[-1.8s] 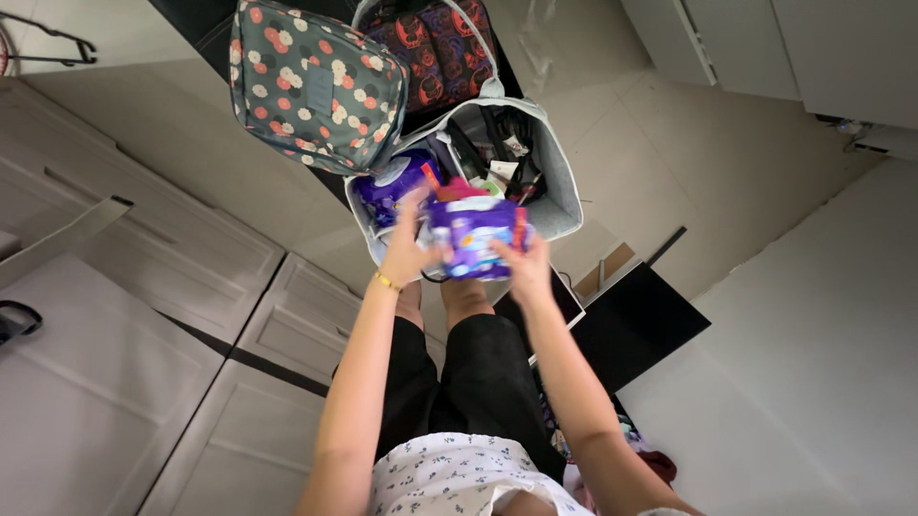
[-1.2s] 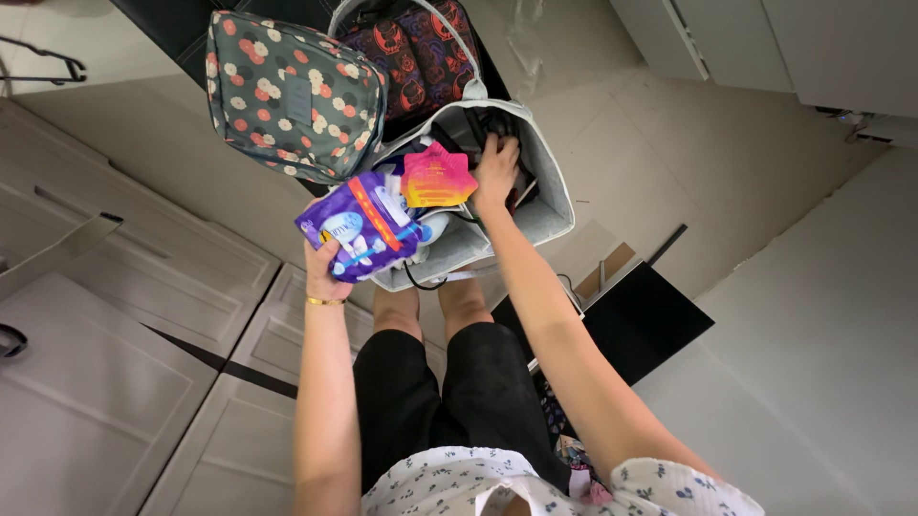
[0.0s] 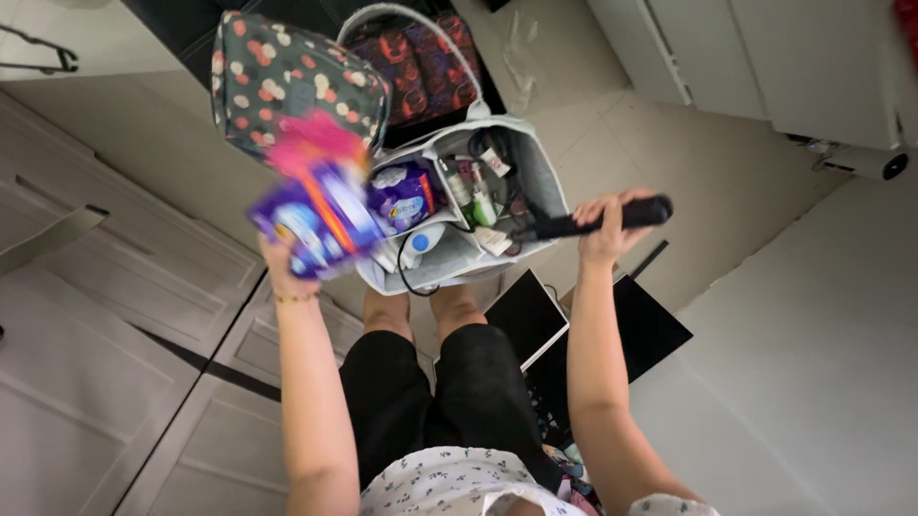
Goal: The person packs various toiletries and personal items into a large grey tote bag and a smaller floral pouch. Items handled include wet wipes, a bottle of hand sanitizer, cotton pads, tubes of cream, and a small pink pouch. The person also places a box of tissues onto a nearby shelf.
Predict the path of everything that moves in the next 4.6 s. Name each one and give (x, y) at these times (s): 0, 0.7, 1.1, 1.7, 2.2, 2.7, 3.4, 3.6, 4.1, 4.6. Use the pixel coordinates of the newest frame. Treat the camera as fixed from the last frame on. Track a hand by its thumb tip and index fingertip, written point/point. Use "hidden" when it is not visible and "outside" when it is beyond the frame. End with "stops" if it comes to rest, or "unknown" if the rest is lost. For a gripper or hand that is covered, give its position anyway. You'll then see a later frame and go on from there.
full purple Charmee pad pack: (317, 219) (317, 193) (336, 231) (402, 278) (373, 116) (368, 111) stops
opened purple pad pack: (402, 195) (402, 195) (402, 195) (402, 195) (417, 194) (457, 214) (303, 201) (294, 196) (310, 204) (354, 238)
pink and yellow sachet: (316, 143) (301, 121) (324, 169) (414, 239) (321, 56) (255, 37) outside stops
black hair straightener: (600, 219) (490, 122) stops
white bottle with blue cap: (422, 242) (422, 242) (422, 242) (422, 242) (422, 242) (411, 239) (394, 234) (426, 192) (279, 107) (279, 107)
left hand: (296, 224)/(291, 197) (293, 211)/(278, 175) (303, 232)/(291, 197) (388, 265)/(390, 233) (365, 124)/(324, 107) (439, 252)/(392, 175) (317, 222)/(286, 184) (304, 218)/(277, 172) (300, 226)/(291, 194) (339, 241)/(336, 217)
right hand: (613, 196)/(631, 195) (482, 161)/(473, 143) (466, 152)/(462, 132) (448, 181)/(451, 156) (446, 211)/(446, 174) (457, 238)/(463, 208) (437, 246)/(431, 213) (507, 194)/(540, 162) (429, 232)/(438, 226) (406, 181)/(402, 173)

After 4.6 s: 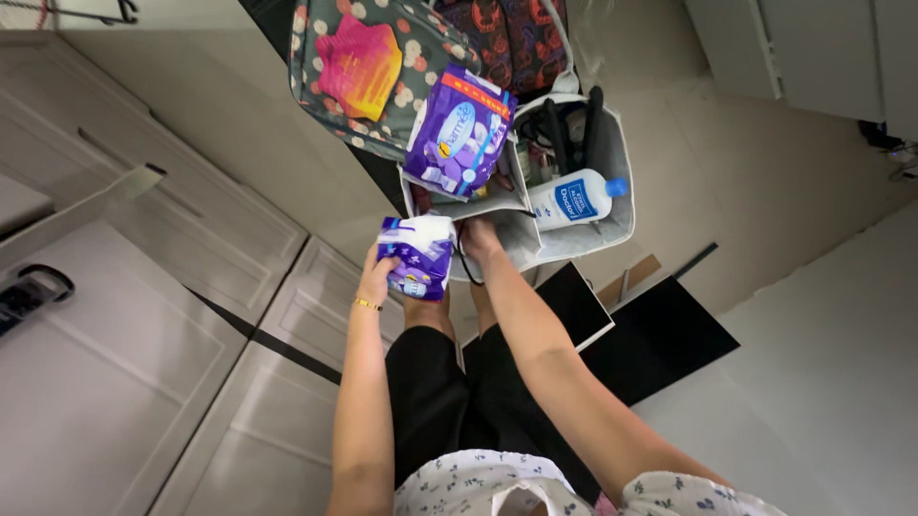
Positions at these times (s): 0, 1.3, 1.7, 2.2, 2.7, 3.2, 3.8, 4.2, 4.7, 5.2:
opened purple pad pack: (415, 255) (407, 251) (433, 282) (446, 312) (440, 302) (382, 284) (420, 300) (466, 303) (557, 323) (487, 302)
white wrapped pads: hidden (439, 253) (461, 272) (465, 295) (471, 277) (467, 222) (469, 227) (517, 247) (602, 260) (485, 212)
left hand: (394, 256)/(390, 231) (424, 264)/(390, 222) (436, 295)/(410, 261) (446, 265)/(430, 267) (404, 261)/(404, 274) (377, 252)/(363, 249) (435, 257)/(407, 253) (498, 266)/(484, 265) (604, 327)/(599, 326) (543, 298)/(539, 272)
right hand: (460, 195)/(455, 186) (437, 264)/(436, 244) (457, 278)/(467, 274) (455, 289)/(456, 293) (506, 261)/(508, 263) (471, 237)/(468, 224) (460, 231)/(478, 223) (525, 253)/(539, 226) (614, 261)/(622, 232) (487, 225)/(500, 195)

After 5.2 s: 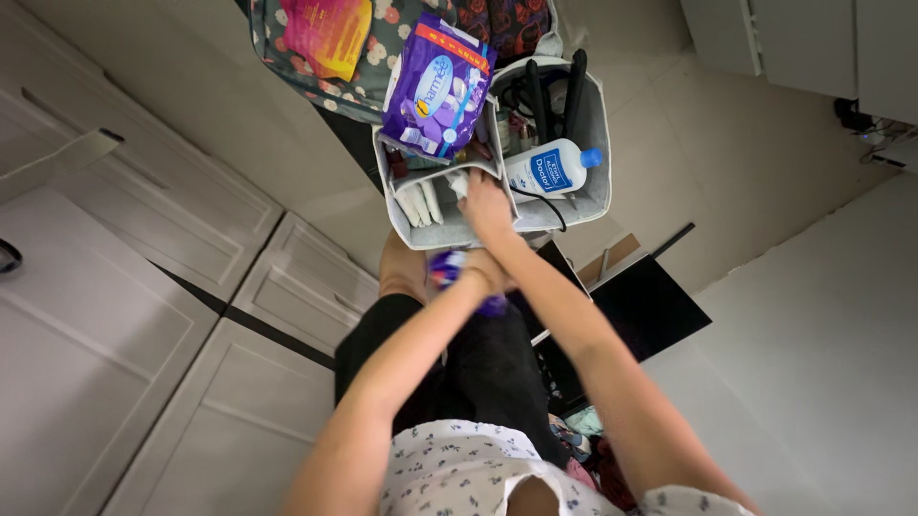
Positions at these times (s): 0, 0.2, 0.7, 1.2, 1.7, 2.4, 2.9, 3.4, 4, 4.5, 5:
opened purple pad pack: (463, 282) (435, 278) (396, 192) (409, 176) (380, 166) (399, 185) (415, 185) (407, 222) (395, 196) (403, 180) (362, 179)
white wrapped pads: (459, 185) (436, 188) (428, 202) stops
left hand: (520, 279)/(518, 254) (479, 273)/(472, 261) (417, 215)/(404, 215) (431, 202)/(429, 200) (420, 211)/(423, 197) (389, 201)/(395, 199) (395, 171)/(406, 167) (362, 174)/(381, 190) (433, 209)/(412, 174) (421, 222)/(406, 170) (327, 166)/(339, 149)
right hand: (464, 203)/(478, 172) (430, 195)/(454, 164) (457, 201)/(456, 201) (440, 240)/(436, 221) (430, 243)/(421, 216) (427, 230)/(434, 207) (413, 235)/(417, 212) (424, 237)/(424, 229) (417, 237)/(424, 198) (425, 226)/(425, 191) (393, 229)/(371, 201)

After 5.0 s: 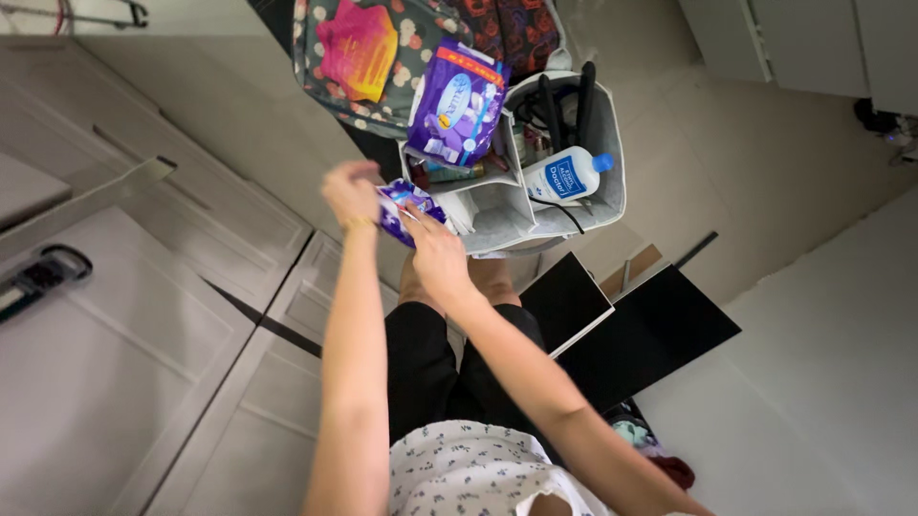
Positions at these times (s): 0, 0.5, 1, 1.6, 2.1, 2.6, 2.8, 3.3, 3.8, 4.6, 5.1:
full purple Charmee pad pack: (456, 103) (456, 103) (456, 103) (456, 103) (456, 103) (456, 103) (472, 148) (520, 204) (591, 446) (543, 348) (545, 354)
opened purple pad pack: (406, 211) (401, 235) (381, 241) (310, 153) (372, 193) stops
white wrapped pads: hidden (417, 226) (420, 229) (493, 218) (487, 218) (495, 251) stops
left hand: (359, 181)/(370, 164) (397, 219)/(402, 197) (398, 215)/(386, 199) (355, 170)/(312, 157) (452, 212)/(430, 191) (445, 166)/(408, 136) (457, 148)/(450, 110) (495, 198)/(496, 189) (508, 421)/(454, 394) (520, 375)/(501, 358) (527, 386)/(500, 341)
right hand: (422, 242)/(401, 216) (424, 238)/(430, 207) (415, 247)/(422, 216) (488, 230)/(512, 209) (478, 230)/(509, 202) (480, 226)/(486, 216) (484, 158)/(503, 136) (508, 196)/(517, 196) (585, 397)/(609, 352) (519, 317)/(532, 291) (508, 315)/(529, 268)

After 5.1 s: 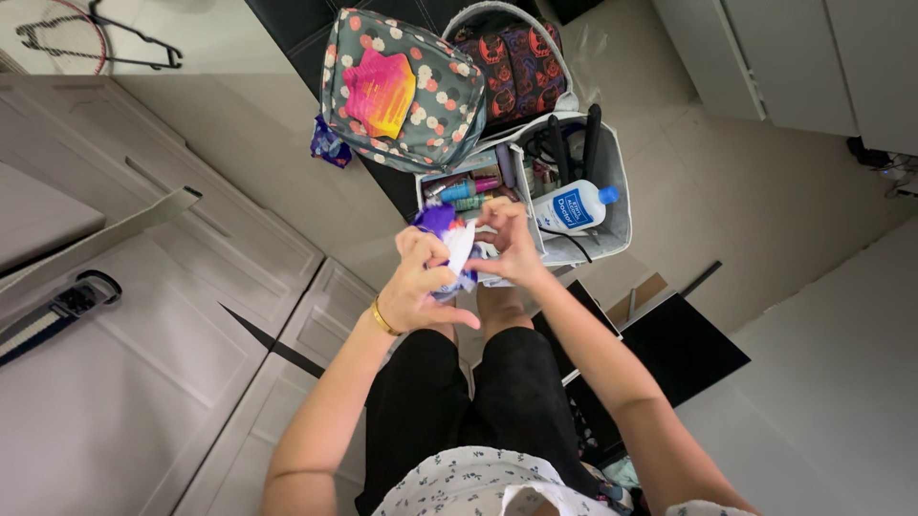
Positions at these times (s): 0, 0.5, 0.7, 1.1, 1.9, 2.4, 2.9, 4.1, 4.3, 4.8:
full purple Charmee pad pack: (448, 247) (402, 230) (399, 222) (391, 222) (410, 214) (407, 213) (386, 210) (370, 217) stops
white wrapped pads: hidden (433, 260) (452, 236) (490, 221) (473, 229) stops
left hand: (475, 328)/(447, 285) (437, 252)/(404, 244) (397, 240)/(386, 239) (384, 246)/(375, 241) (421, 268)/(416, 247) (431, 262)/(416, 237) (396, 236)/(368, 221) (365, 227)/(355, 216) stops
right hand: (465, 271)/(481, 224) (420, 273)/(427, 246) (455, 250)/(463, 232) (494, 232)/(500, 211) (444, 262)/(433, 249) (430, 254)/(422, 235) (495, 236)/(508, 219) (497, 218)/(498, 218) (493, 218)/(496, 215) (480, 230)/(503, 206)

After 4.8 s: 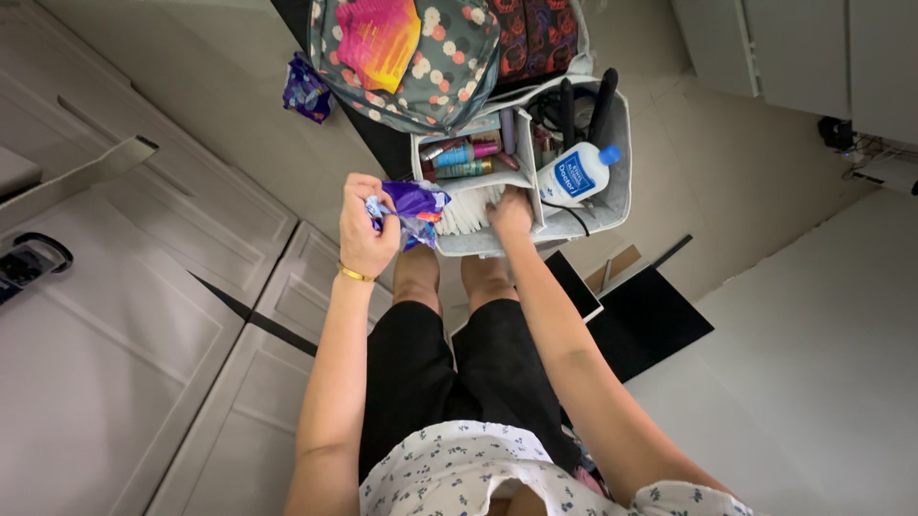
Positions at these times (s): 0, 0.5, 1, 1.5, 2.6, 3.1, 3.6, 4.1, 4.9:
full purple Charmee pad pack: (409, 211) (406, 218) (419, 225) (424, 226) (406, 203) (374, 222) (314, 174) (205, 61) (197, 18)
white wrapped pads: (495, 196) (499, 203) (511, 212) hidden (490, 231) stops
white wrapped pads: hidden hidden hidden hidden hidden (373, 230) (476, 216) (429, 213) (419, 223)
left hand: (385, 208)/(376, 196) (384, 215)/(376, 201) (399, 221)/(392, 207) (400, 221)/(394, 211) (413, 259)/(396, 233) (390, 252)/(344, 219) (327, 197)/(276, 165) (287, 118)/(223, 88) (444, 114)/(422, 91)
right hand: (487, 205)/(513, 180) (499, 225)/(516, 200) (505, 230)/(534, 199) (502, 200)/(516, 184) (421, 225)/(410, 204) (399, 227)/(383, 206) (479, 210)/(493, 186) (425, 221)/(434, 208) (491, 151)/(487, 133)

